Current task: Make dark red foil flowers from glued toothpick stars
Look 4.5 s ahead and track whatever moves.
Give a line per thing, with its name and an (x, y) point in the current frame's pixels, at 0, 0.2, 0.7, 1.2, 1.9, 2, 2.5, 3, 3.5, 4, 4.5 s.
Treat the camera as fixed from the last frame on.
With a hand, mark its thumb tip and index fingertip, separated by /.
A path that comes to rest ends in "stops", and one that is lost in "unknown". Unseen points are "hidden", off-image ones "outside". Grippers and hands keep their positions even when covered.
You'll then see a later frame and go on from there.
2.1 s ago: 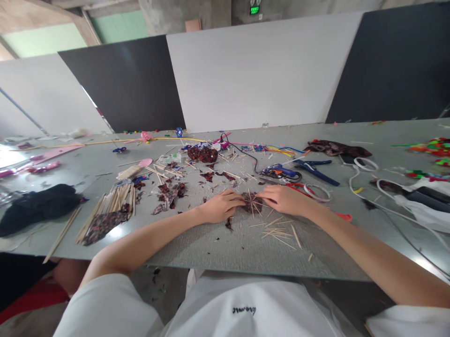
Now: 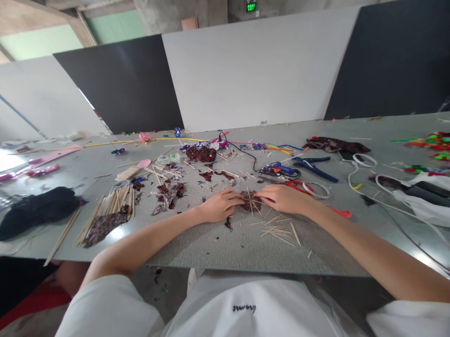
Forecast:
blue hot glue gun: (278, 169) (278, 169) (278, 169) (278, 169) (278, 161) (281, 157) (269, 167) (264, 175) (262, 173) (259, 177) (258, 177)
left hand: (235, 205)/(247, 206) (235, 205)/(247, 205) (235, 205)/(247, 205) (235, 206)/(247, 205) (235, 204)/(245, 204) (234, 204)/(245, 203) (232, 201)/(242, 198) stops
right hand: (262, 200)/(253, 197) (262, 198)/(253, 196) (264, 194)/(256, 193) (285, 174)/(290, 173) (283, 165)/(283, 167) (284, 163)/(285, 163) (271, 176)/(272, 173) (265, 184)/(268, 175) (265, 182)/(266, 175) (263, 186)/(262, 177) (262, 186)/(261, 177)

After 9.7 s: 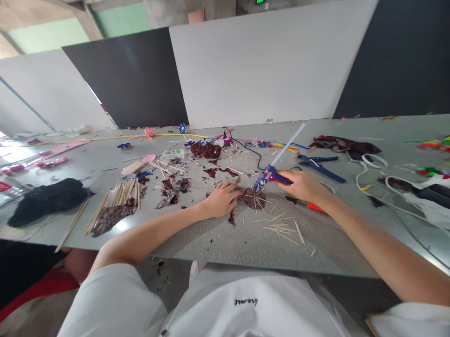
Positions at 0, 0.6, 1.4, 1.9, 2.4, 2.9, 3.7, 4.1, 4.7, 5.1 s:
blue hot glue gun: (268, 175) (268, 176) (270, 172) (290, 156) (285, 167) stops
left hand: (236, 199)/(245, 194) (236, 198)/(245, 193) (236, 198)/(246, 194) (235, 197)/(244, 192) (235, 199)/(247, 195) (235, 199)/(247, 195) (236, 197)/(247, 194) (247, 192)/(248, 189) (253, 185)/(251, 186) (246, 182)/(245, 184)
right hand: (278, 183)/(271, 175) (278, 183)/(271, 175) (276, 183)/(273, 173) (287, 167)/(294, 160) (283, 172)/(292, 171) (274, 195)/(277, 195) (274, 185)/(271, 184) (258, 193)/(257, 194) (265, 182)/(262, 183) (266, 185)/(262, 186)

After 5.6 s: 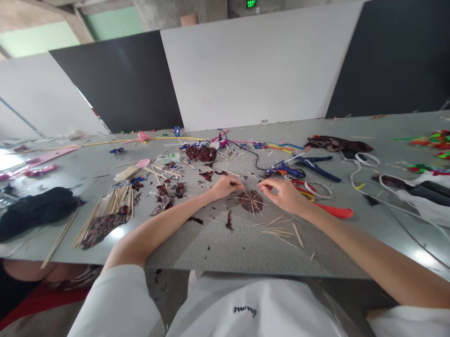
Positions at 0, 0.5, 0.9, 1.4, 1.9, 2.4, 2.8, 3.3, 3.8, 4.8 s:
right hand: (262, 188)/(258, 189) (263, 188)/(257, 189) (263, 189)/(258, 190) (258, 193)/(252, 195) (256, 197)/(248, 196) (254, 199)/(246, 197) (253, 200)/(245, 196) (255, 198)/(249, 200) (254, 201)/(248, 201) (263, 189)/(259, 189)

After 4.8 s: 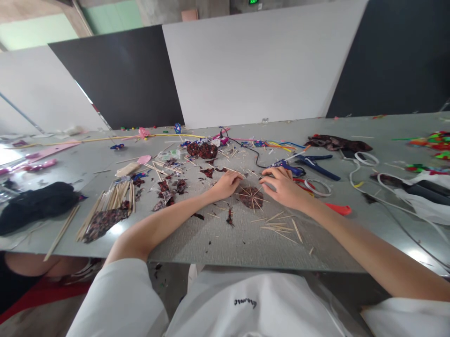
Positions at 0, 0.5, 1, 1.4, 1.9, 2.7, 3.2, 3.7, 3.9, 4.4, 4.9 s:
blue hot glue gun: (284, 166) (284, 165) (285, 158) (286, 151) (268, 169) (264, 175) stops
orange utility knife: (337, 209) (337, 209) (326, 207) (322, 206) (314, 209) stops
left hand: (238, 180)/(243, 181) (237, 181)/(243, 181) (236, 180)/(242, 181) (238, 178)/(245, 178) (230, 200)/(243, 201) stops
right hand: (264, 186)/(260, 186) (283, 170)/(289, 166) unknown

